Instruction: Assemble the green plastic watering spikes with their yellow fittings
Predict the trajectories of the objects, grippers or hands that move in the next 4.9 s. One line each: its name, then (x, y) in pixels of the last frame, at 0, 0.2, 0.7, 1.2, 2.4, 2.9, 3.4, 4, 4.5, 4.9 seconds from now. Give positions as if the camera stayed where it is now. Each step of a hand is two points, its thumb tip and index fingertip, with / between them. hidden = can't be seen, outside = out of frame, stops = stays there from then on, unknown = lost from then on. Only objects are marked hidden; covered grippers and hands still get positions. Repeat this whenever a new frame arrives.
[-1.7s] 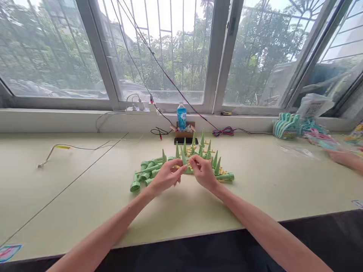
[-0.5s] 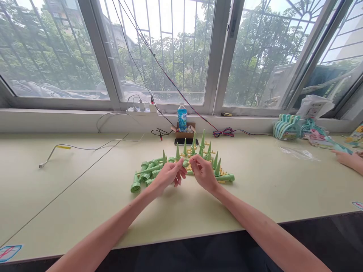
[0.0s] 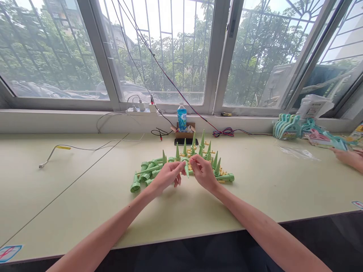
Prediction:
left hand: (188, 164)/(185, 174) (188, 166)/(184, 174) (189, 167)/(183, 173) (188, 171)/(183, 170) (183, 159)/(185, 172) (180, 156)/(187, 178) (181, 158)/(188, 179) (183, 159)/(189, 176) (186, 162)/(189, 171) (189, 168)/(183, 176)

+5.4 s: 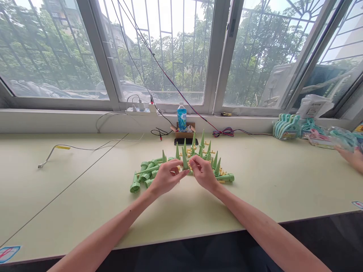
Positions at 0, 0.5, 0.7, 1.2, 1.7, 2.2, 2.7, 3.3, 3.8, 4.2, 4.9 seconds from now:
left hand: (190, 172)/(186, 172) (189, 169)/(190, 166) (189, 168)/(190, 164) (185, 159)/(185, 172) (187, 164)/(185, 175) (188, 167)/(183, 174) (188, 171)/(184, 170) (189, 170)/(186, 169) (188, 169)/(185, 166) (185, 160)/(186, 173) (185, 161)/(187, 170)

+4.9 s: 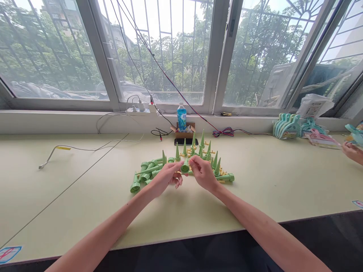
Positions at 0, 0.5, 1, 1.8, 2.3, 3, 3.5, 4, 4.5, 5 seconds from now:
left hand: (185, 161)/(187, 170) (189, 169)/(186, 169) (188, 170)/(185, 168) (191, 170)/(185, 168) (182, 158)/(181, 173) (185, 160)/(185, 181) (185, 161)/(187, 177) (186, 163)/(185, 174) (188, 169)/(184, 171) (188, 170)/(183, 166)

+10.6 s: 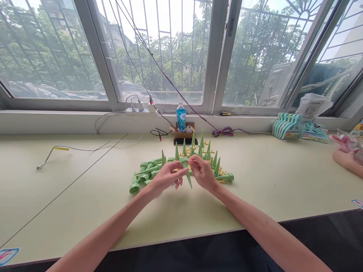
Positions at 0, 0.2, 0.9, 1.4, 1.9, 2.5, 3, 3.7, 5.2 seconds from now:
left hand: (189, 168)/(186, 174) (190, 173)/(186, 172) (187, 170)/(186, 168) (188, 167)/(185, 173) (186, 164)/(190, 175) (187, 169)/(181, 172) (187, 169)/(189, 168) (182, 160)/(179, 168) (186, 166)/(184, 174)

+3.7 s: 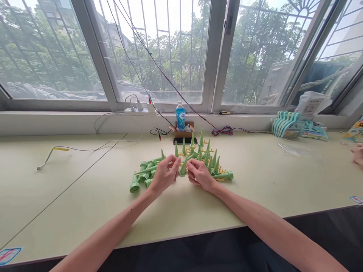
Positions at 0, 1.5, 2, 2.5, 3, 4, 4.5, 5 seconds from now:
green plastic watering spike: (183, 168) (183, 169) (184, 166) (187, 161) (183, 162) (186, 168) (183, 160) (184, 162)
left hand: (182, 160)/(179, 167) (185, 165)/(184, 173) (188, 170)/(180, 175) (189, 168)/(186, 167) (181, 157)/(188, 183) (184, 162)/(186, 176) (187, 170)/(187, 167) (186, 166)/(189, 165)
right hand: (187, 162)/(190, 169) (189, 165)/(187, 168) (190, 162)/(190, 167) (194, 157)/(193, 163) (191, 162)/(190, 168) stops

